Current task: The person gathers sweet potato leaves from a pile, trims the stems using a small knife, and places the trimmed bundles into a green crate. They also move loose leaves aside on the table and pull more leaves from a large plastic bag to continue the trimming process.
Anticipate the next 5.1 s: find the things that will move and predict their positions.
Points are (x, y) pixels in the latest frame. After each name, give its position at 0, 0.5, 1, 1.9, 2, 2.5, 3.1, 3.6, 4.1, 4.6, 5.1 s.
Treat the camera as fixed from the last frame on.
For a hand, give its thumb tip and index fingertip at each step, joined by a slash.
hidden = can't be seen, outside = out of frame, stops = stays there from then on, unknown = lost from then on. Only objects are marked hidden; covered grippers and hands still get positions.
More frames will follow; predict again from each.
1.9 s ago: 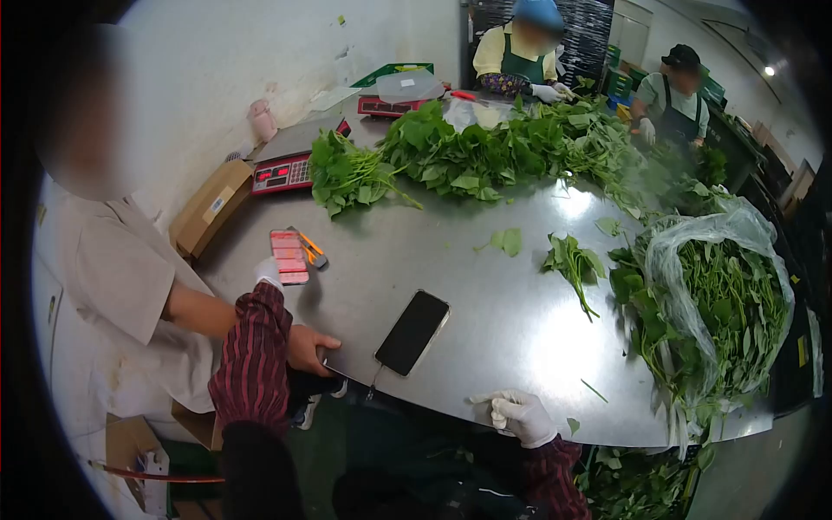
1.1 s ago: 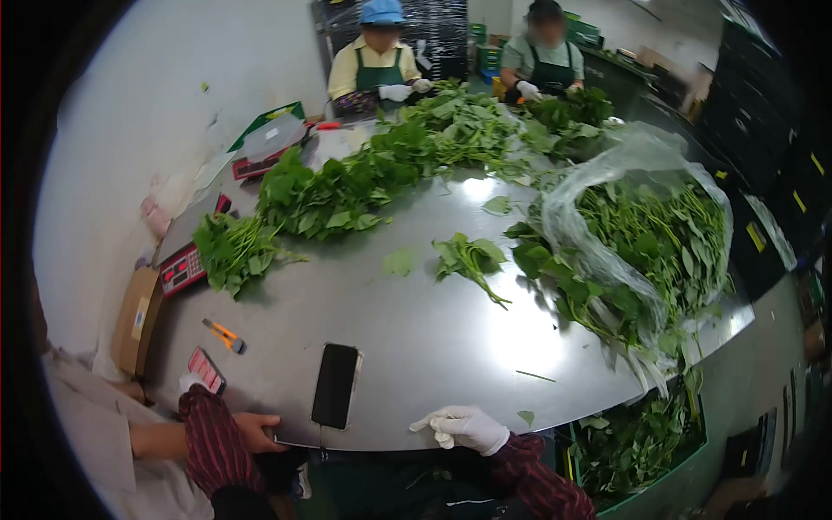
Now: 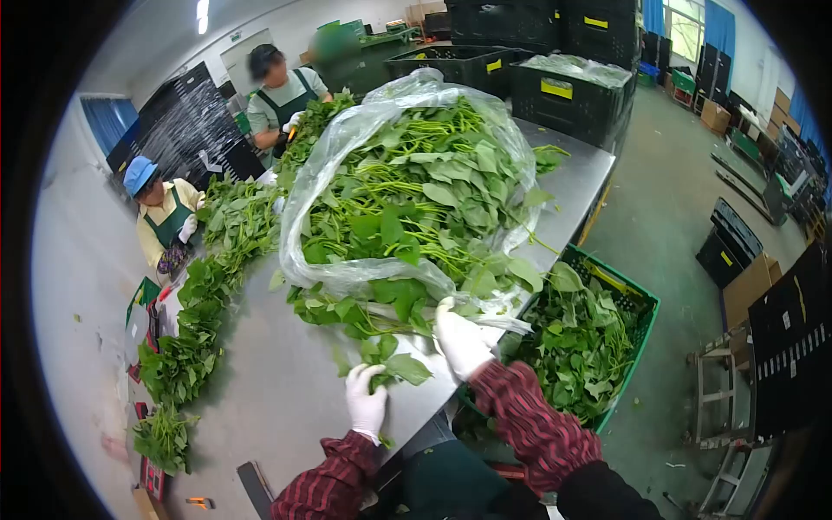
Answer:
large clear plastic bag of leaves: (410, 195) (410, 195) (410, 195) (411, 214) (412, 214) (404, 217) stops
small sprig of loose leaves: (386, 363) (519, 318) hidden hidden hidden hidden hidden hidden hidden hidden hidden
bunch of sweet potato leaves: hidden hidden hidden hidden hidden hidden hidden (399, 273) (328, 437) (312, 468) (240, 510)
left hand: (379, 388)/(380, 370) (535, 387)/(542, 359) (403, 462)/(404, 451) (374, 470)/(367, 458) (372, 470)/(365, 458) (341, 483)/(338, 475) (335, 480)/(331, 471) (339, 479)/(334, 470) (294, 416)/(291, 394) (279, 448)/(295, 431) (220, 484)/(220, 472)
right hand: (445, 326)/(445, 313) (608, 370)/(610, 373) (560, 405)/(569, 414) (375, 393)/(378, 391) (378, 396)/(380, 394) (386, 358)/(376, 330) (429, 325)/(436, 319) (409, 286)/(432, 261) (320, 423)/(319, 409) (282, 453)/(298, 434) (284, 469)/(302, 456)

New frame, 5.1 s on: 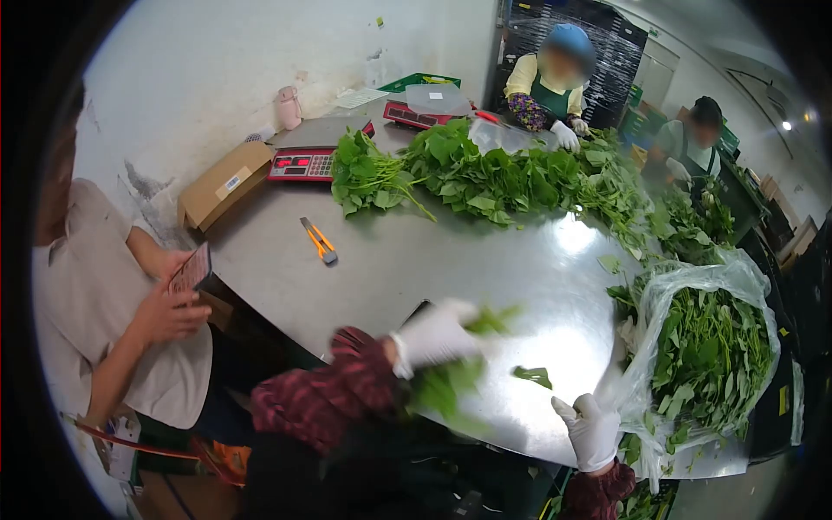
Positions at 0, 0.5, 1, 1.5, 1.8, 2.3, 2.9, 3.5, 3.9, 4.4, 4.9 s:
black smartphone with key ring: (419, 313) (419, 313) (419, 313) (419, 313) (419, 313) (419, 313) (419, 313) (419, 313) (419, 313) (427, 338) (366, 290)
orange utility knife: (318, 240) (306, 230) (310, 234) (606, 464) (654, 505) outside outside outside outside (583, 487) (490, 381)
bunch of sweet potato leaves: (451, 370) (307, 263) (310, 275) (516, 470) (552, 492) (553, 507) (570, 477) (575, 474) (606, 390) (568, 351) (568, 351)
single green leaf: (532, 377) (532, 377) (625, 442) hidden hidden hidden hidden hidden hidden hidden hidden
left hand: (488, 342)/(489, 329) (336, 241)/(327, 235) (316, 252)/(308, 248) (571, 475)/(568, 465) (600, 495)/(591, 494) outside/(606, 513) (612, 514)/(615, 514) (611, 517)/(617, 518) (617, 464)/(635, 476) (441, 378)/(452, 338) (361, 315)/(359, 281)
right hand: (549, 407)/(577, 420) (494, 393)/(514, 383) (607, 449)/(627, 437) (623, 451)/(598, 448) (637, 496)/(639, 494) outside outside outside (611, 515)/(594, 516) (571, 467)/(554, 467) (494, 349)/(511, 359)

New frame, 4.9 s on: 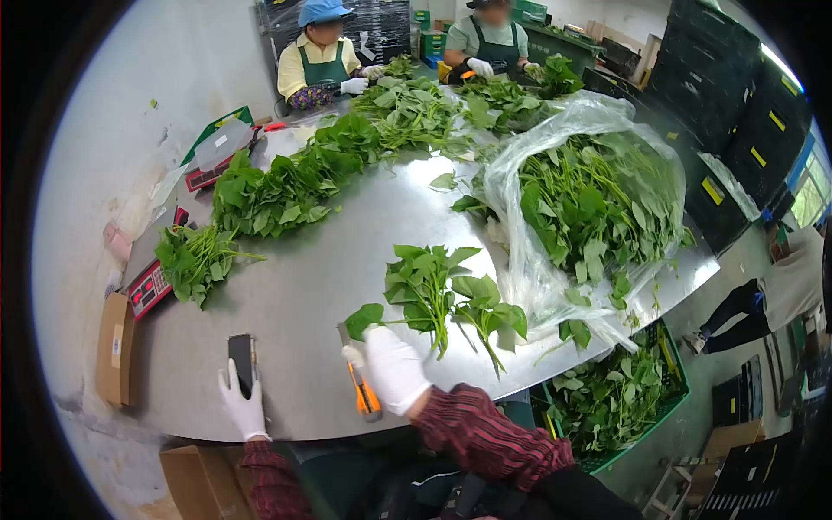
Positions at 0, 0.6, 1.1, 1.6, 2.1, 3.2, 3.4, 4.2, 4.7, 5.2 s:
orange utility knife: (361, 381) (321, 354) (280, 362) stops
bunch of sweet potato leaves: (439, 291) (420, 288) (327, 330) (339, 345) (392, 332) (388, 321) (397, 324) (420, 324) (398, 341) (376, 335)
left hand: (254, 386)/(231, 362) (331, 387)/(331, 369) (354, 380)/(366, 371) (376, 372)/(379, 363) (391, 365)/(408, 366) (423, 360)/(429, 356) (437, 372)/(439, 366) (446, 376)/(452, 375) (423, 368)/(431, 374) (399, 361)/(409, 358)
right hand: (351, 348)/(376, 344) (463, 328)/(460, 346) (431, 356)/(449, 364) (443, 354)/(440, 371) (528, 336)/(524, 343) (447, 387)/(455, 402) (444, 384)/(450, 393) (455, 385)/(455, 380) (453, 408)/(456, 406) (494, 385)/(496, 374)

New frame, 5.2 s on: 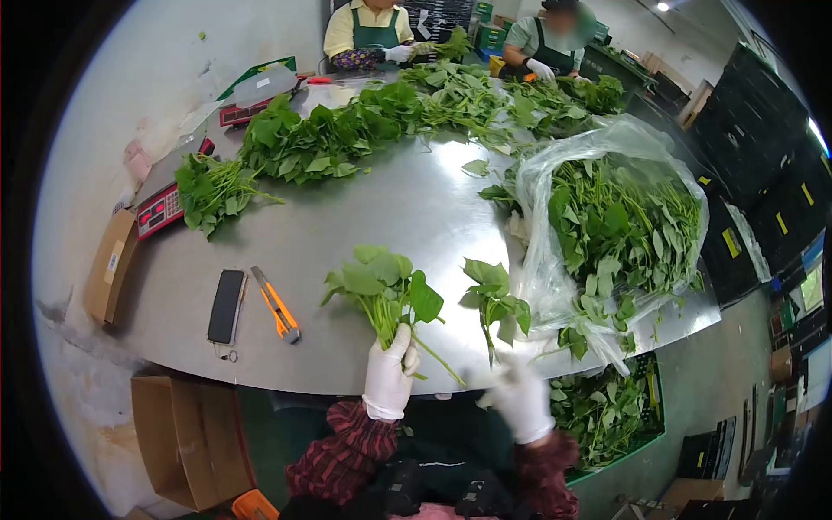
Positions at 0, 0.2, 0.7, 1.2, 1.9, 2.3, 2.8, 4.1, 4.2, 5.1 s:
bunch of sweet potato leaves: (382, 296) (398, 299) (369, 304) (421, 308) (405, 305) (421, 308) (479, 332) (479, 308) (480, 309) (653, 318)
left hand: (400, 326)/(411, 326) (415, 344)/(429, 349) (394, 336)/(408, 337) (444, 362)/(455, 359) (439, 362)/(438, 356) (439, 370)/(444, 359) (450, 380)/(451, 364) (443, 372)/(444, 371) (457, 397)/(462, 395) (463, 373)/(471, 356)
right hand: (489, 371)/(493, 361) (437, 376)/(436, 390) (475, 348)/(479, 355) (433, 384)/(434, 392) (456, 381)/(458, 390) (419, 380)/(437, 382) (440, 366)/(439, 359) (488, 358)/(469, 366) (494, 350)/(478, 357) (628, 353)/(615, 357)

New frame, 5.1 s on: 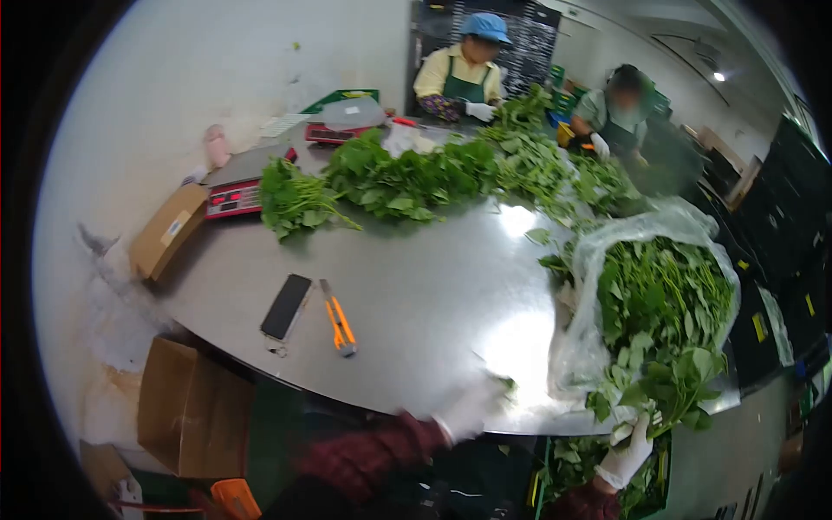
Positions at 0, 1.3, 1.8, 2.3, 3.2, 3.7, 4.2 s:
bunch of sweet potato leaves: (672, 387) (269, 147) (286, 186) (292, 196) stops
left hand: (500, 413)/(509, 399) (287, 146)/(297, 128) (293, 179)/(293, 169) (308, 310)/(315, 279) (542, 392)/(570, 392) (575, 359)/(587, 360) (563, 351)/(586, 343)
right hand: (645, 414)/(634, 417) (494, 387)/(499, 396) (495, 385)/(497, 392) (494, 389)/(498, 399) (643, 439)/(644, 436) (676, 323)/(712, 291) (681, 316)/(694, 312)

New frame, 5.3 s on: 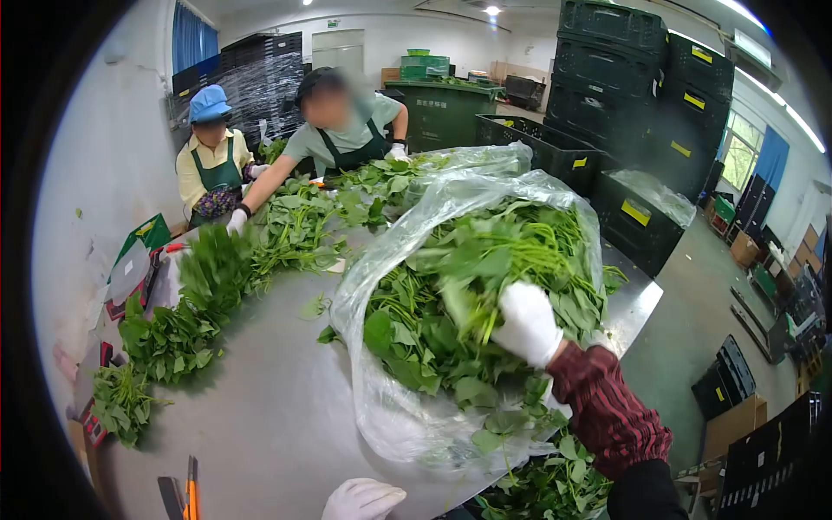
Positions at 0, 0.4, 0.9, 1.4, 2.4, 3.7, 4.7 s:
large handful of leafy stems: (491, 273) (407, 388) (441, 454) stops
small bunch of leafy stems: hidden hidden (403, 386) (332, 406) (273, 512) outside outside
left hand: (390, 509)/(404, 497) (395, 519)/(402, 511) outside outside outside/(239, 512) outside outside
right hand: (498, 322)/(504, 312) (418, 463)/(410, 450) (431, 416)/(458, 411) (401, 421)/(395, 406) (315, 499)/(318, 499) outside (510, 362)/(533, 335)

